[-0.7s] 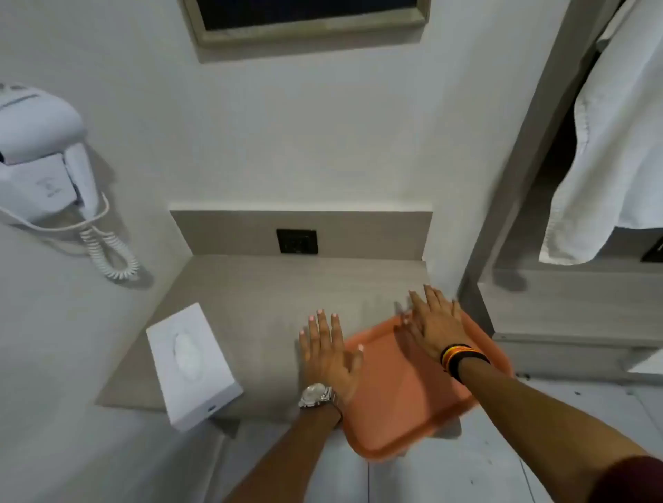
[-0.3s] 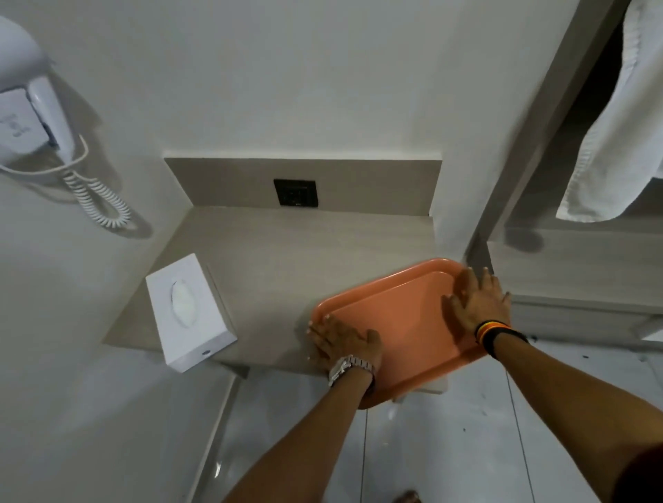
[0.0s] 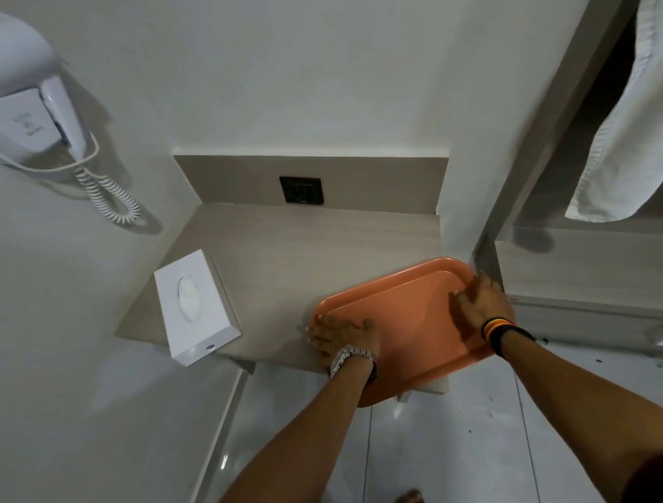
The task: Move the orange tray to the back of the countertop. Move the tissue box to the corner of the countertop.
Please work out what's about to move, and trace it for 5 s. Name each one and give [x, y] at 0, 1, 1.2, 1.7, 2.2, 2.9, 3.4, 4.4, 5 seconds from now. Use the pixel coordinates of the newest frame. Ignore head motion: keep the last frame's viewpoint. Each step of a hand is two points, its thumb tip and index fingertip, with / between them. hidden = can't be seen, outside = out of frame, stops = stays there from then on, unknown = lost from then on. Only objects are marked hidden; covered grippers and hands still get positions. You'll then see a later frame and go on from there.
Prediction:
orange plastic tray: [406, 329] [321, 246] [321, 247] [325, 239] stops
white tissue box: [196, 306] [196, 306] [196, 306] [196, 306] [196, 306] [196, 306] [202, 306] [193, 246] [193, 233]
left hand: [367, 322]/[320, 317] [274, 219]/[254, 213] [277, 221]/[259, 212] [291, 275]/[278, 255] [293, 293]/[283, 268] [244, 267]/[230, 246] [163, 313]/[142, 309] [174, 245]/[174, 246] [178, 231]/[176, 226]
right hand: [455, 294]/[481, 277] [368, 235]/[391, 231] [368, 237]/[391, 234] [321, 288]/[336, 263] [327, 298]/[343, 276] [277, 270]/[291, 247] [199, 301]/[211, 270] [185, 248]/[198, 231] [192, 233]/[200, 225]

